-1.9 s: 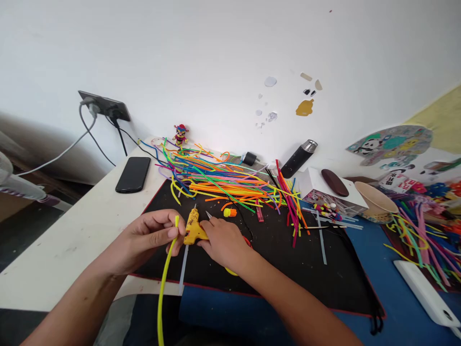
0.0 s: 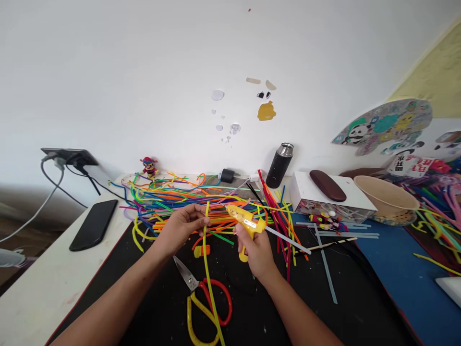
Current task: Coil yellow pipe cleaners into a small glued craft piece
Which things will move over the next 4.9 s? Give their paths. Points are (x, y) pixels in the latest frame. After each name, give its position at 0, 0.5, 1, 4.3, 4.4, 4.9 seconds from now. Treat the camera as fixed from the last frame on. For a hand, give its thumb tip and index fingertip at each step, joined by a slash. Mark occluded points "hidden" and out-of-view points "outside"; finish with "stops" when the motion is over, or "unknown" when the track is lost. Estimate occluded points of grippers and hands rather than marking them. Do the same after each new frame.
yellow pipe cleaner: (208, 277) (204, 273) (204, 277) (196, 280) stops
yellow hot glue gun: (246, 221) (239, 226) stops
right hand: (236, 223)/(235, 235) (230, 230)/(233, 246) (231, 230)/(236, 246) (231, 230)/(229, 238) stops

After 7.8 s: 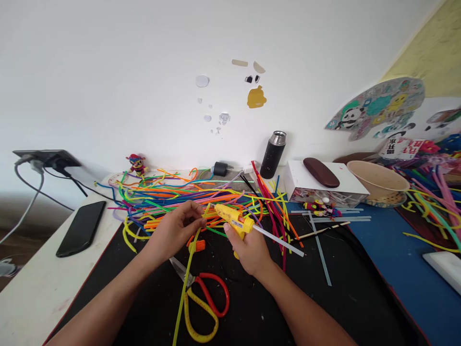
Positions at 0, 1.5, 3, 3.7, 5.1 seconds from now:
yellow pipe cleaner: (186, 276) (186, 275) (188, 273) (162, 256) (161, 274)
yellow hot glue gun: (235, 220) (231, 223) (231, 224) (237, 218) (255, 266)
left hand: (207, 219)/(202, 216) (205, 218)/(199, 214) (206, 220)/(200, 215) (191, 203)/(179, 198) (196, 213)/(189, 209)
right hand: (226, 224)/(222, 227) (221, 228)/(215, 229) (221, 227)/(216, 230) (227, 221)/(225, 229) (254, 270)/(262, 271)

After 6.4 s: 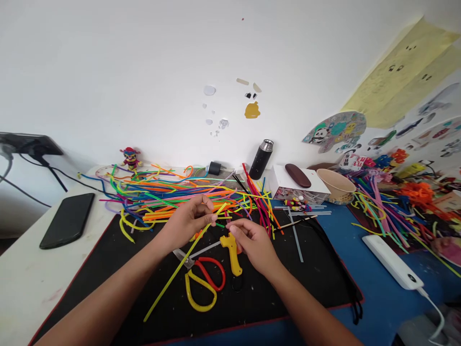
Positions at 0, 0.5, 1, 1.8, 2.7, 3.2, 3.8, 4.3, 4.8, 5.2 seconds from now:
yellow pipe cleaner: (183, 261) (195, 276) (217, 280) (215, 284) (224, 284) (228, 282) (229, 284) (229, 287) stops
orange and yellow coiled craft piece: (196, 235) (196, 235) (196, 235) (203, 222) (217, 219) stops
left hand: (221, 216)/(211, 210) (229, 223)/(216, 218) (201, 224)/(200, 218) (200, 229)/(201, 224) (220, 225)/(220, 220) (220, 220)/(220, 220) (223, 223)/(223, 221) (223, 226)/(223, 222) (224, 226)/(223, 224) (223, 222)/(221, 220)
right hand: (229, 227)/(226, 231) (221, 219)/(223, 225) (228, 224)/(231, 231) (223, 233)/(226, 241) (223, 237)/(229, 243) (223, 228)/(230, 236) (226, 238)/(232, 243) (223, 242)/(228, 246) (223, 243)/(227, 247) (221, 237)/(225, 243)

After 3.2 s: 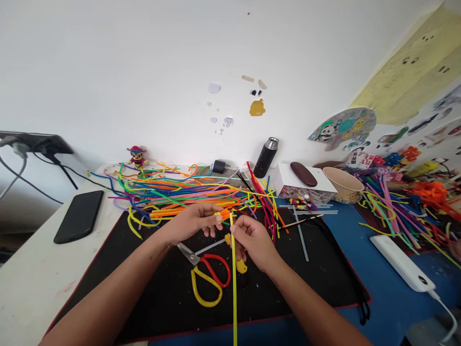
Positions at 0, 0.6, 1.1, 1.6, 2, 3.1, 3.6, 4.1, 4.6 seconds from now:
yellow pipe cleaner: (234, 279) (235, 281) (234, 284) (235, 286) (235, 286) (260, 286) (260, 285) (265, 289) (266, 289)
orange and yellow coiled craft piece: (223, 215) (226, 217) (227, 219) (226, 220) (226, 218) (230, 215) (227, 219) (227, 221) (229, 223)
left hand: (225, 217)/(225, 218) (229, 221)/(228, 219) (229, 224)/(229, 220) (229, 224)/(228, 221) (229, 220)/(226, 218) (230, 220)/(232, 214) (231, 227)/(235, 217) (231, 230)/(234, 221) (231, 230)/(235, 225)
right hand: (229, 226)/(235, 234) (231, 236)/(237, 241) (228, 240)/(233, 244) (229, 241)/(232, 245) (227, 235)/(231, 241) (230, 223)/(234, 234) (228, 225)/(234, 236) (229, 228)/(235, 239) (228, 231)/(234, 240)

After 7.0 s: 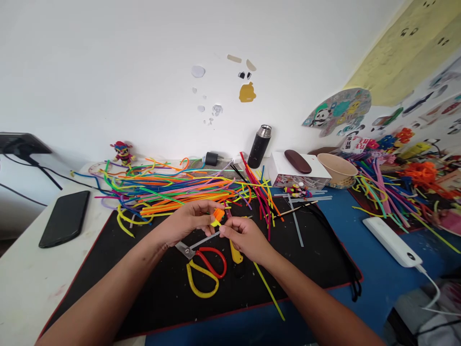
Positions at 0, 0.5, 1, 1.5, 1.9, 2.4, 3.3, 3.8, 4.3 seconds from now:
left hand: (221, 220)/(224, 211) (219, 221)/(223, 211) (218, 221)/(224, 211) (220, 224)/(222, 215) (220, 221)/(222, 214) (220, 221)/(222, 214) (221, 221)/(223, 218) (224, 220)/(218, 219) (223, 215)/(222, 218)
right hand: (218, 227)/(223, 237) (219, 225)/(223, 235) (220, 224)/(223, 235) (221, 225)/(227, 233) (221, 222)/(226, 230) (222, 225)/(224, 228) (222, 225)/(221, 228) (225, 224)/(225, 227) (226, 220)/(227, 227)

